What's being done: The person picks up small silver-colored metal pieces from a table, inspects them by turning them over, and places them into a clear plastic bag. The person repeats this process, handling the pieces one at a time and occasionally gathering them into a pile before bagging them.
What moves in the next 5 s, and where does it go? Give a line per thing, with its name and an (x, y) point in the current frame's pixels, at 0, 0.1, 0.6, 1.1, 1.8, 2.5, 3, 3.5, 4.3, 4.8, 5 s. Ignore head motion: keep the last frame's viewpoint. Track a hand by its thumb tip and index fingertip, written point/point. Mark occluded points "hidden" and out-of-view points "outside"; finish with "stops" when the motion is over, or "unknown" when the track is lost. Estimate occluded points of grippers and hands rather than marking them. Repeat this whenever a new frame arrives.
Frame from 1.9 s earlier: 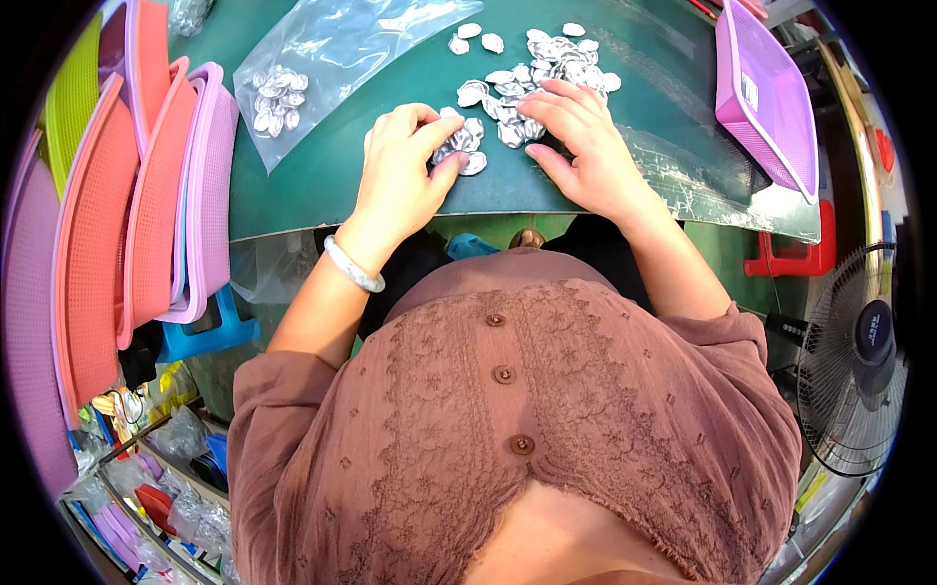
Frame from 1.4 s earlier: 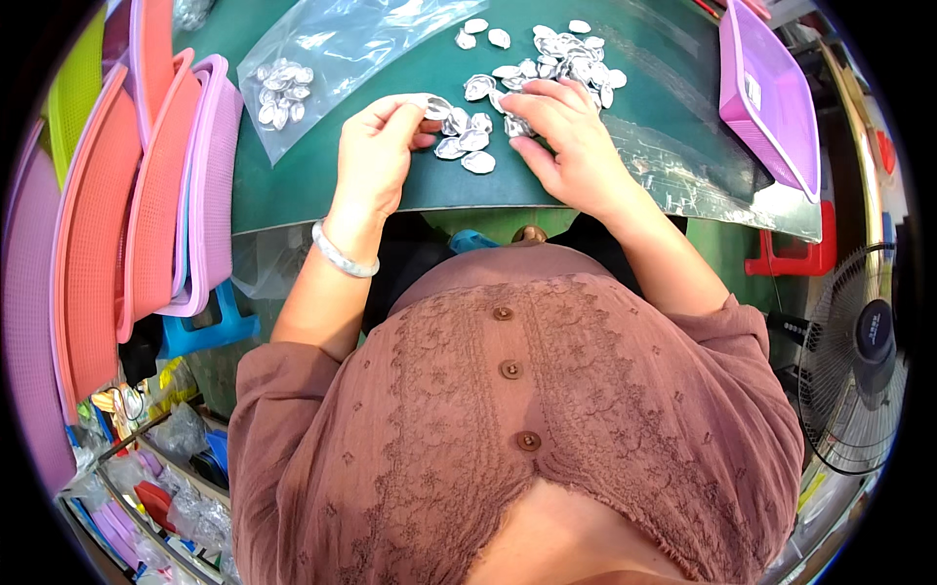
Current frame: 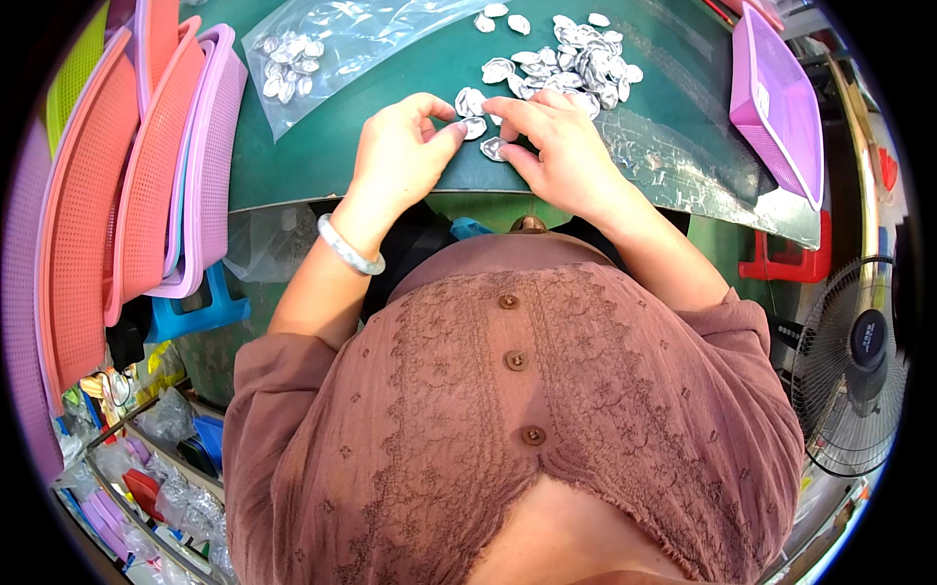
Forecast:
handful of silver metal pieces: hidden hidden (447, 142) (431, 97) (455, 96) hidden hidden (453, 126) (416, 120) (437, 101) (433, 102)
silver leaf-shaped metal piece: (493, 149) (493, 149) (493, 149) (493, 149) (509, 160) (518, 132) (519, 130) (517, 126) hidden hidden hidden
silver leaf-shaped metal piece: (470, 102) (470, 102) (470, 102) (470, 102) (477, 106) (477, 108) (490, 103) (487, 111) (454, 100) (460, 102) (449, 82)
left hand: (463, 130)/(449, 122) (467, 132)/(448, 122) (454, 113)/(455, 111) (461, 101)/(469, 83) (473, 109)/(475, 88) (463, 73)/(456, 71) (482, 104)/(467, 100) (478, 106)/(474, 114) (436, 84)/(436, 87) (458, 104)/(440, 101) (449, 93)/(450, 94)
right hand: (511, 146)/(491, 111) (515, 146)/(491, 111) (496, 123)/(481, 78) (512, 175)/(501, 133) (519, 165)/(505, 139) (528, 122)/(515, 101) (536, 117)/(519, 101) (539, 115)/(520, 103) (512, 61)/(504, 29) (507, 68)/(488, 37) (508, 65)/(483, 36)

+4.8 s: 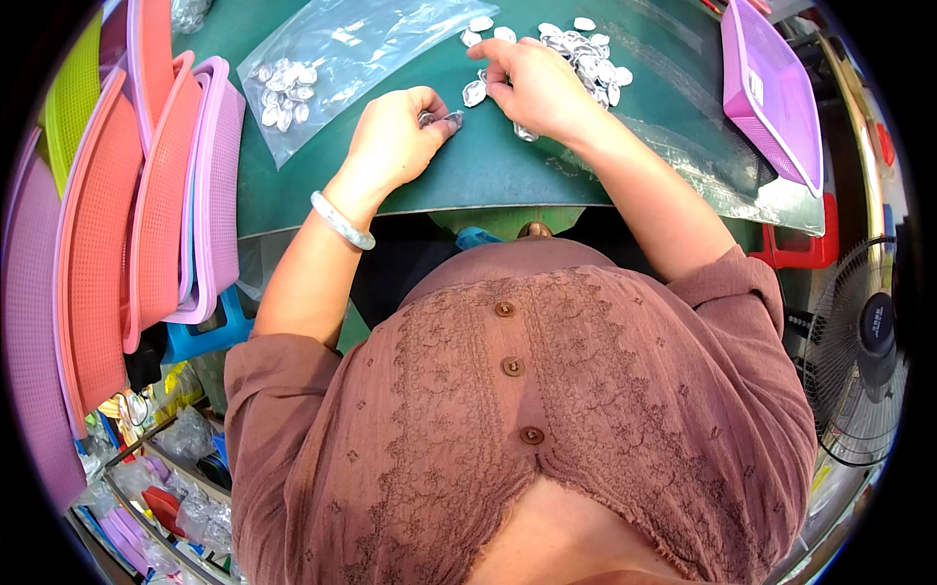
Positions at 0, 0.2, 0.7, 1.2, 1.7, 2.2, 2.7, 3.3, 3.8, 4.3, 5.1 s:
handful of silver metal pieces: (430, 120) (427, 121) (418, 116) (424, 125) (440, 115) (443, 116) (438, 121) (465, 150) (475, 156) stops
silver leaf-shaped metal piece: (452, 120) (440, 102) (431, 100) hidden hidden hidden hidden hidden hidden hidden hidden
left hand: (451, 121)/(434, 119) (441, 112)/(443, 112) (412, 81)/(435, 84) (435, 89)/(438, 83) (433, 70)/(461, 77) (441, 86)/(455, 84) (435, 92)/(449, 86) (465, 133)/(481, 117) (479, 142)/(493, 125) (487, 140)/(494, 125) (458, 100)/(505, 121)
right hand: (496, 81)/(475, 52) (497, 79)/(470, 51) (468, 80)/(449, 52) (498, 63)/(475, 36) (470, 68)/(453, 37) (475, 70)/(459, 42) (491, 82)/(471, 55) (499, 125)/(488, 106) (507, 135)/(494, 117) (510, 142)/(498, 126) (540, 121)/(520, 90)

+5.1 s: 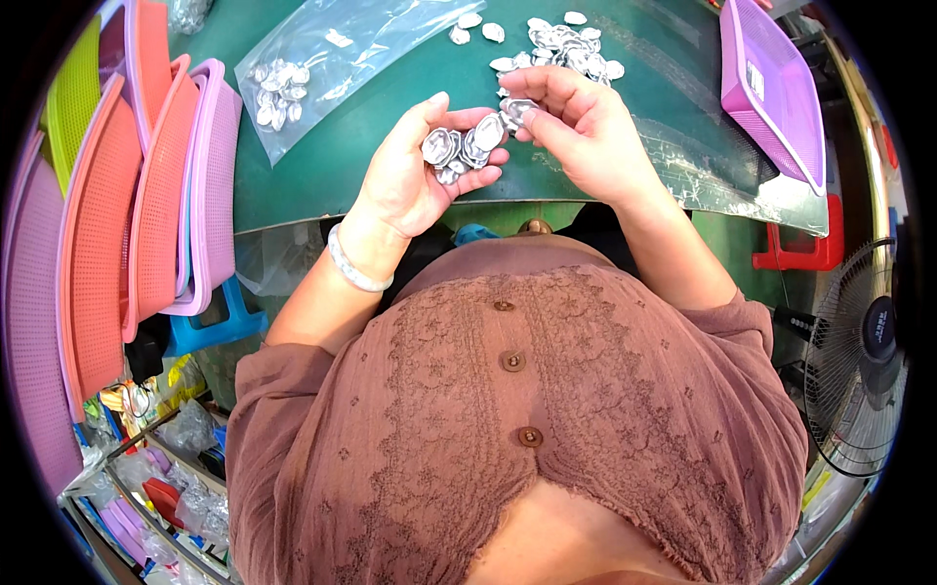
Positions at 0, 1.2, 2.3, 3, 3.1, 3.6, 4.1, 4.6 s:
clear plastic bag: (334, 51) (334, 21) (287, 60) (277, 4) (291, 1) (269, 0) outside outside
handful of silver metal pieces: (461, 148) (343, 91) hidden hidden hidden hidden hidden hidden
left hand: (441, 97)/(490, 116) (344, 55)/(355, 46) (319, 2)/(321, 5) outside outside outside (458, 71)/(464, 45) (514, 90)/(525, 89)
right hand: (523, 115)/(503, 86) outside outside outside outside outside (592, 87)/(574, 39) (565, 94)/(561, 48)

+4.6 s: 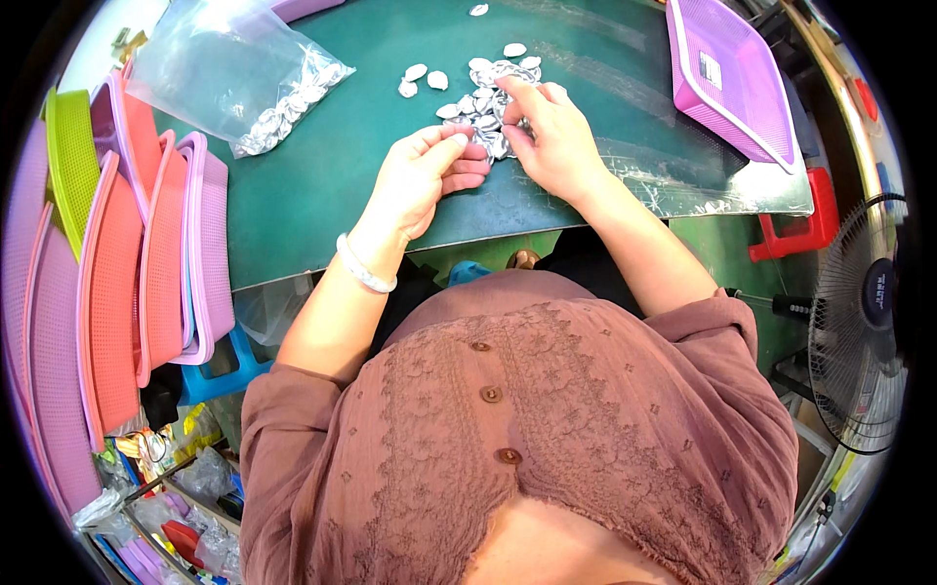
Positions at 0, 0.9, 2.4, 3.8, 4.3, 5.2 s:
small stack of silver metal pieces: hidden (467, 156) (454, 171) (458, 185) (451, 188) (468, 191)
left hand: (460, 136)/(474, 132) (436, 143)/(471, 142) (434, 151)/(464, 150) (435, 153)/(468, 157) (444, 163)/(460, 161) (472, 163)/(488, 162)
right hand: (510, 131)/(497, 87) (521, 124)/(503, 89) (534, 125)/(522, 95) (521, 151)/(508, 111) (519, 167)/(504, 125) (500, 145)/(489, 115)

